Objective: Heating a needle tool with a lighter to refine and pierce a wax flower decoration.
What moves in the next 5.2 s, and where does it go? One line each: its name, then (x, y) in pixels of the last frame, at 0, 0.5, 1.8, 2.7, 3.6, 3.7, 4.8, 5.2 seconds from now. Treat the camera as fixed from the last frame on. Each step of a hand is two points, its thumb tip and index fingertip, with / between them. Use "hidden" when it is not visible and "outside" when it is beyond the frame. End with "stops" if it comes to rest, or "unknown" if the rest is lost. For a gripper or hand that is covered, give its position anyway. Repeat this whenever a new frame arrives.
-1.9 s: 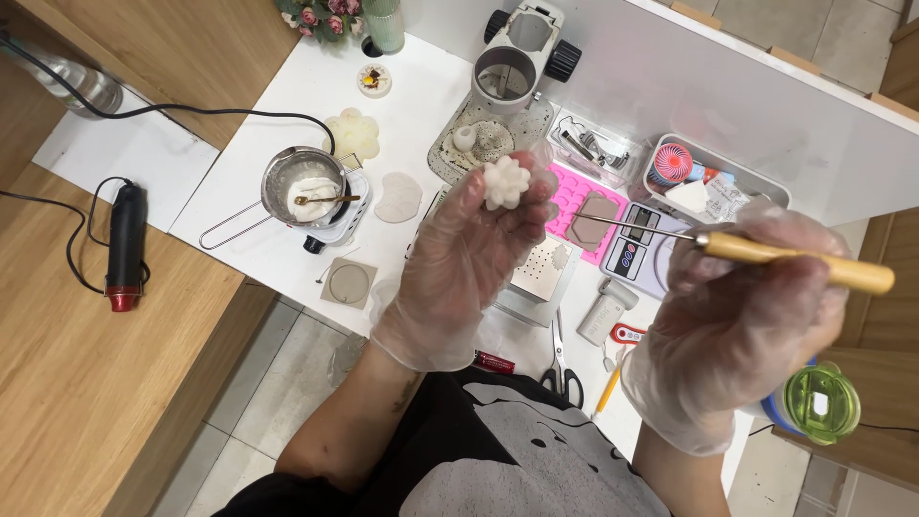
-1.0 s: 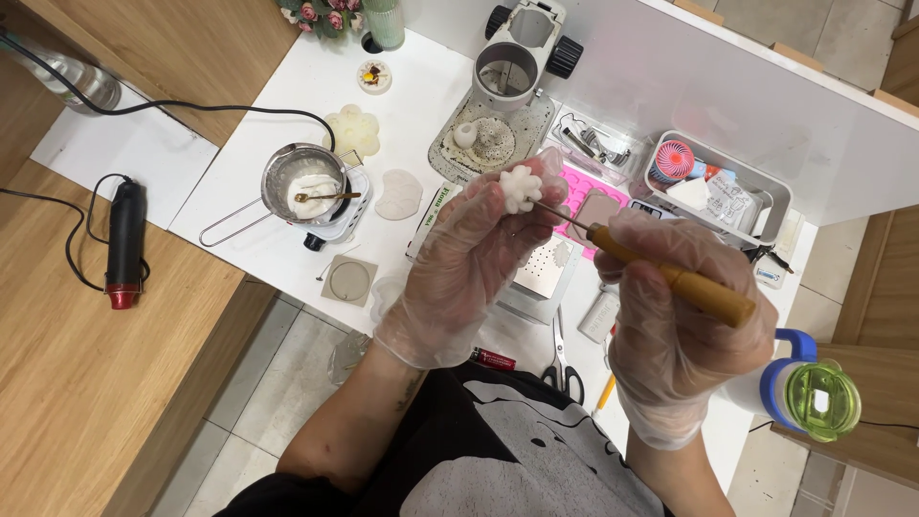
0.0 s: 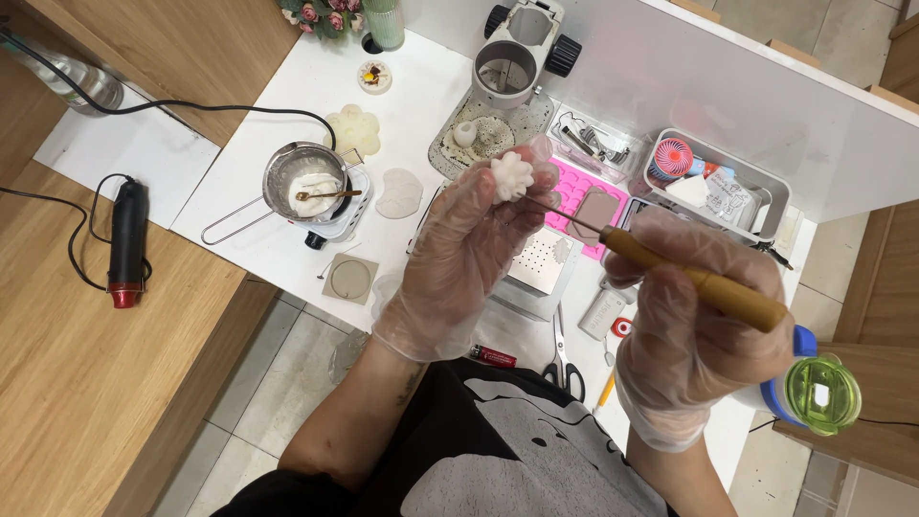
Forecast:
white wax flower: (511, 177) (510, 178) (512, 175) (524, 177) (506, 178) (495, 188) (478, 222) (480, 228)
wooden-handled needle tool: (655, 258) (660, 252) (660, 241) (670, 226) (684, 227) (681, 225) (597, 251) (600, 252)
left hand: (479, 174)/(525, 151) (479, 176)/(525, 154) (490, 179)/(522, 149) (491, 174)/(540, 153) (484, 169)/(528, 143) (472, 173)/(516, 165) (537, 213)/(540, 193) (545, 223)/(546, 199)
right hand: (668, 265)/(665, 247) (679, 265)/(673, 246) (692, 250)/(680, 232) (717, 231)/(697, 227) (735, 242)/(712, 238) (733, 240)/(709, 237) (625, 275)/(609, 247) (634, 270)/(613, 244)

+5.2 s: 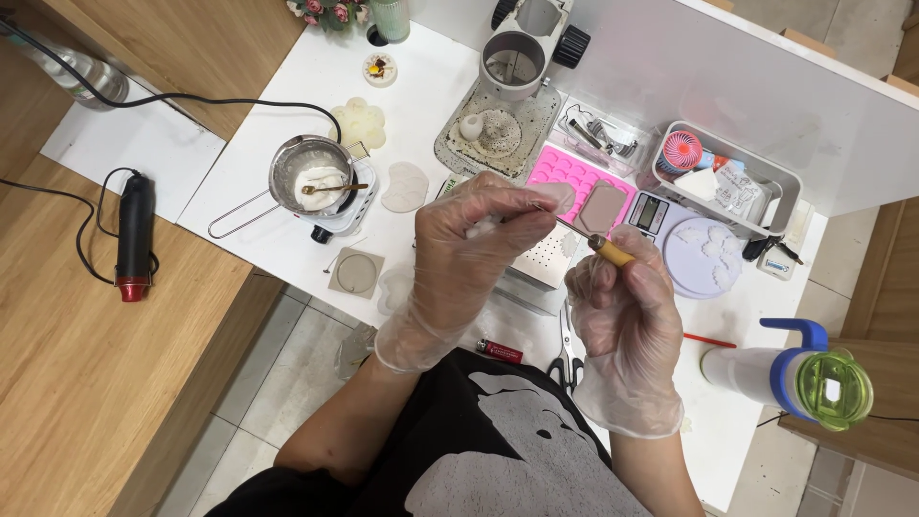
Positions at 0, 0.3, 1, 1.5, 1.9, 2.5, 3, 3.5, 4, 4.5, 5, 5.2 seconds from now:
white wax flower: (484, 227) (487, 228) (506, 243) (512, 245) (515, 250) (511, 256) (487, 259) (386, 274) (231, 282) (267, 200) (456, 196) (524, 227)
wooden-handled needle tool: (606, 250) (633, 247) (621, 241) (631, 242) (639, 237) (632, 240) (607, 236) (490, 212) (351, 207) (391, 183) (610, 288) (633, 289)
left hand: (550, 222)/(552, 198) (545, 225)/(555, 194) (514, 204)/(561, 174) (524, 203)/(571, 178) (528, 206)/(578, 175) (532, 227)/(572, 178) (496, 208)/(550, 181) (378, 228)/(421, 198) (209, 247)/(248, 235) (250, 171)/(288, 166) (445, 151)/(481, 196) (535, 177)/(548, 237)
right hand: (641, 269)/(619, 242) (668, 262)/(644, 254) (657, 267)/(635, 242) (666, 265)/(646, 244) (680, 259)/(658, 240) (668, 253)/(641, 241) (644, 250)/(621, 229) (525, 214)/(504, 202) (352, 209)/(342, 195) (405, 211)/(396, 192) (624, 291)/(620, 287) (669, 308)/(662, 299)

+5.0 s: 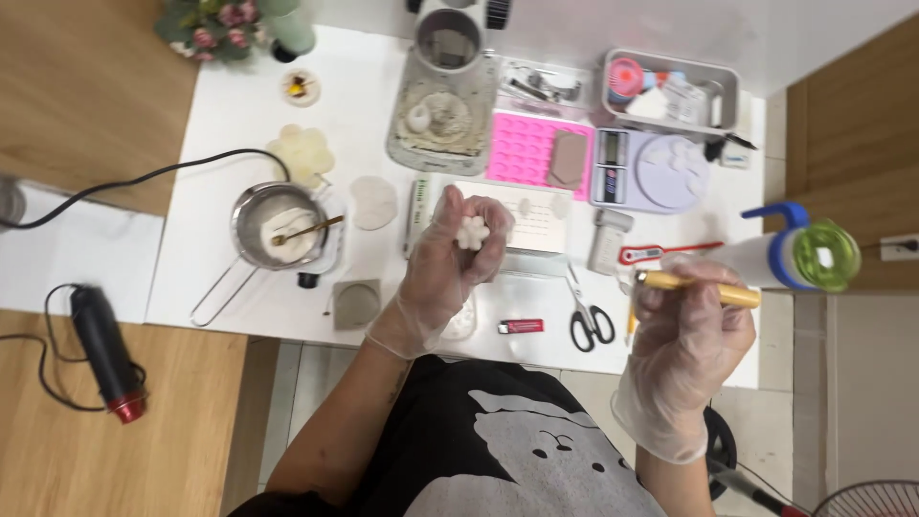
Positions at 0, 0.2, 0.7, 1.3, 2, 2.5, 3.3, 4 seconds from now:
white wax flower: (472, 233) (556, 243) (609, 229) (602, 212) (645, 215) (633, 214) (631, 207) (625, 204)
wooden-handled needle tool: (668, 281) (705, 285) (749, 272) (618, 229) (625, 223) (618, 230) (626, 225) (645, 232)
left hand: (446, 190)/(497, 223) (552, 190)/(581, 245) (610, 177)/(639, 226) (592, 182)/(632, 164) (648, 195)/(672, 197) (634, 195)/(661, 196) (633, 192)/(660, 192) (630, 189)/(655, 182)
right hand: (686, 283)/(676, 276) (754, 299)/(733, 285) (774, 270)/(769, 261) (631, 245)/(619, 221) (644, 233)/(635, 221) (643, 238)/(629, 230) (643, 238)/(625, 235) (635, 243)/(639, 232)

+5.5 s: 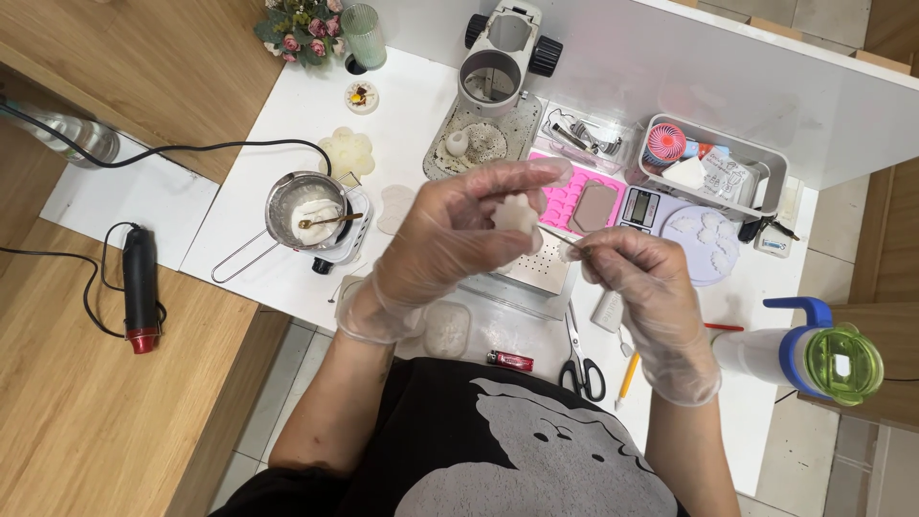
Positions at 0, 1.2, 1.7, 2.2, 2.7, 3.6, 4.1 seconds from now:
white wax flower: (515, 217) (518, 200) (530, 198) (525, 193) (511, 194) (522, 192) (523, 189)
wooden-handled needle tool: (576, 247) (592, 267) (591, 264) (583, 255) (598, 240) (574, 257) (570, 251)
left hand: (532, 245)/(549, 177) (541, 214)/(541, 168) (539, 213)/(543, 165) (534, 201)/(531, 158) (534, 216)/(535, 155) (529, 207)/(533, 151) (523, 205)/(531, 153)
right hand: (596, 255)/(579, 248) (593, 264)/(597, 256) (582, 261)/(591, 252) (576, 260)/(585, 253) (615, 253)/(617, 245) (566, 251)/(573, 248) (563, 245)/(571, 244)

